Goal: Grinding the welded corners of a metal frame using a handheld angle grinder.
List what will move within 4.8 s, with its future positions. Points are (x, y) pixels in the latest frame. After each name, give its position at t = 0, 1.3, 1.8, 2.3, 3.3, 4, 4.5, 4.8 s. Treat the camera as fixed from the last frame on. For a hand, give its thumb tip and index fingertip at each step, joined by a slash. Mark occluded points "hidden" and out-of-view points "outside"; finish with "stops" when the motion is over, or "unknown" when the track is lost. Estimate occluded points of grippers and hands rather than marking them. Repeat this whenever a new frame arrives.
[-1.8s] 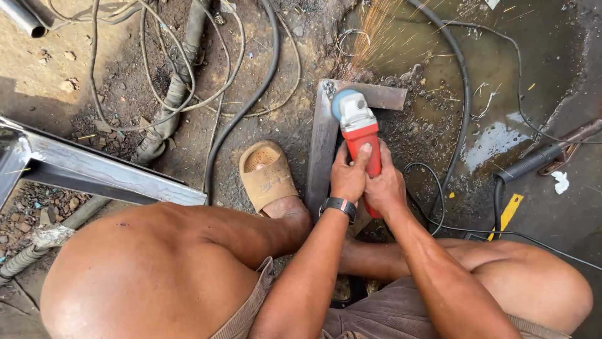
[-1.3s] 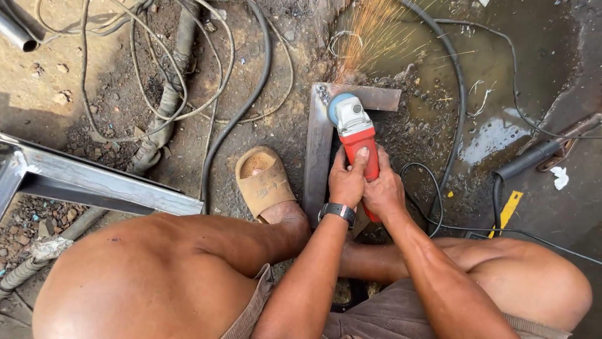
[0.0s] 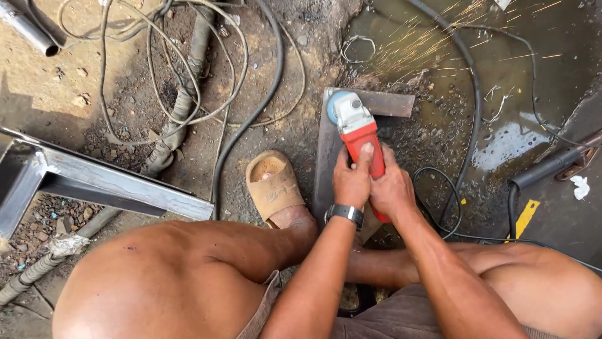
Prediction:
red angle grinder: (360, 140) (360, 136) (364, 140) (366, 143) (392, 158) (373, 140) (376, 145) (372, 145)
left hand: (370, 144)/(350, 140) (374, 139)/(354, 137) (374, 142)/(355, 139) (377, 144)/(356, 142) (411, 160)/(391, 153) (394, 143)/(366, 142) (394, 150)/(367, 148) (390, 148)/(365, 147)
right hand: (360, 167)/(374, 143) (362, 162)/(377, 142) (363, 164)/(376, 144) (365, 168)/(377, 149) (389, 181)/(403, 169) (374, 166)/(383, 155) (376, 172)/(384, 160) (374, 170)/(381, 160)

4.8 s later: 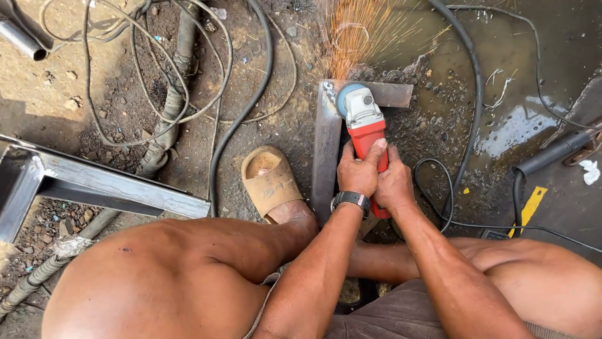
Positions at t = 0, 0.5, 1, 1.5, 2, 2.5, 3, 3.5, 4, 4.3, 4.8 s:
red angle grinder: (368, 137) (372, 141) (366, 134) (364, 135) (360, 133) (360, 137) (364, 143) (371, 138) (423, 150) (400, 182) (377, 168)
left hand: (385, 139)/(361, 139) (388, 142)/(366, 143) (384, 139)/(362, 139) (383, 137)/(362, 139) (380, 136)/(360, 141) (383, 139)/(361, 142) (386, 148)/(364, 147) (390, 144)/(366, 144) (386, 160)/(380, 160) (399, 198)/(379, 182) (380, 178)/(363, 162)
right hand: (370, 162)/(378, 151) (370, 165)/(379, 152) (368, 162)/(377, 149) (368, 161)/(375, 151) (366, 162)/(373, 150) (366, 167)/(374, 154) (370, 168)/(377, 157) (375, 163)/(381, 156) (420, 164)/(410, 152) (409, 183)/(390, 176) (387, 162)/(374, 159)

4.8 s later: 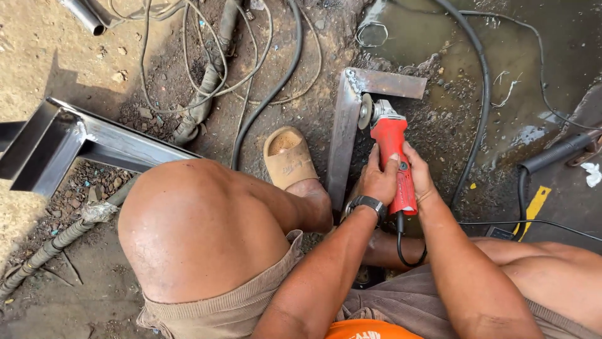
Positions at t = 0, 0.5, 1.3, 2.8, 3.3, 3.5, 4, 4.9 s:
red angle grinder: (391, 151) (394, 144) (389, 143) (379, 133) (380, 134) (375, 124) (376, 116) (378, 116)
left hand: (395, 155)/(378, 145) (396, 151)/(379, 141) (394, 150)/(377, 140) (384, 133)/(380, 146) (385, 132)/(382, 143) (381, 127)/(379, 137) (386, 117)/(385, 127) (386, 114)/(384, 130)
right hand: (400, 146)/(388, 145) (405, 140)/(390, 141) (401, 140)/(386, 144) (377, 149)/(394, 131) (375, 148)/(394, 130) (374, 144)/(391, 124) (376, 138)/(394, 114) (376, 142)/(395, 110)

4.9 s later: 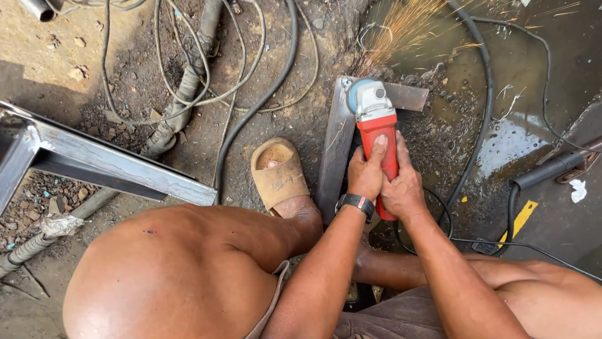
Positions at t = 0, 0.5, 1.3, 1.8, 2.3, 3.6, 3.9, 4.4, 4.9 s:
left hand: (388, 137)/(383, 150) (387, 135)/(382, 148) (389, 130)/(384, 144) (393, 132)/(388, 146) (395, 129)/(390, 145) (387, 123)/(383, 140) (384, 127)/(381, 142) (389, 137)/(383, 149) (387, 137)/(381, 151)
right hand: (375, 166)/(396, 131) (374, 166)/(395, 130) (376, 161)/(398, 125) (377, 162)/(399, 125) (377, 161)/(399, 124) (375, 156)/(395, 119) (373, 160)/(394, 125) (377, 168)/(401, 133) (375, 167)/(397, 133)

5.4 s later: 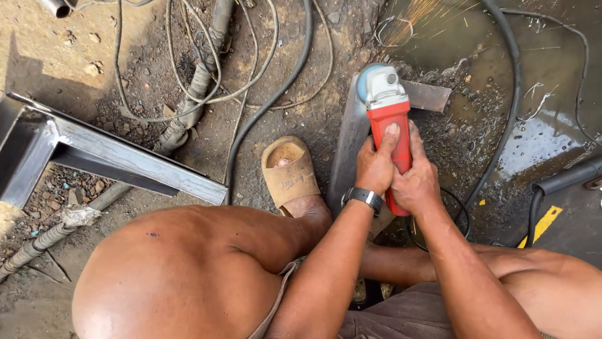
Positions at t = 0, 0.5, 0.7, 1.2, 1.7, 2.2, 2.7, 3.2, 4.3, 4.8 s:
red angle grinder: (389, 127) (386, 123) (410, 120) (448, 83) (395, 143) (402, 151) (395, 144) (404, 142) (389, 143) (395, 136)
left hand: (399, 129)/(394, 144) (400, 123)/(395, 138) (418, 115)/(415, 126) (436, 58)/(434, 75) (430, 137)/(414, 138) (428, 162)/(412, 153) (428, 155)/(406, 147) (430, 157)/(407, 148) (417, 155)/(401, 148) (424, 146)/(405, 140)
right hand: (388, 160)/(411, 123) (388, 154)/(410, 119) (415, 142)/(426, 110) (443, 71)/(436, 75) (399, 179)/(419, 134) (393, 182)/(421, 147) (390, 177)/(413, 146) (394, 178)/(420, 143) (387, 181)/(409, 144) (389, 174)/(415, 135)

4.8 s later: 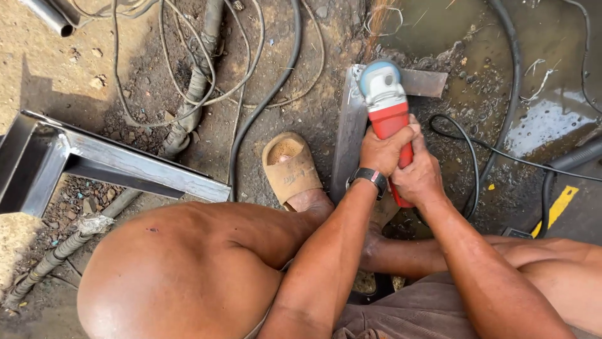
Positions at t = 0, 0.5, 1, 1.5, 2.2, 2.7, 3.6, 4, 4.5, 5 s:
red angle grinder: (389, 122) (387, 112) (385, 114) (387, 105) (387, 103) (389, 109) (388, 111) (387, 112) (386, 108) (391, 107)
left hand: (419, 130)/(402, 126) (415, 123)/(398, 121) (416, 121)/(399, 119) (418, 117)/(400, 116) (416, 116)/(399, 114) (419, 123)/(399, 120) (417, 120)/(399, 119) (416, 121)/(398, 120) (417, 119)/(399, 119) (421, 119)/(404, 117)
right hand: (386, 161)/(409, 119) (384, 152)/(405, 114) (388, 150)/(407, 116) (386, 145)/(406, 115) (385, 144)/(405, 112) (388, 152)/(407, 117) (388, 149)/(407, 110) (387, 151)/(406, 111) (387, 149)/(407, 111) (391, 147)/(411, 108)

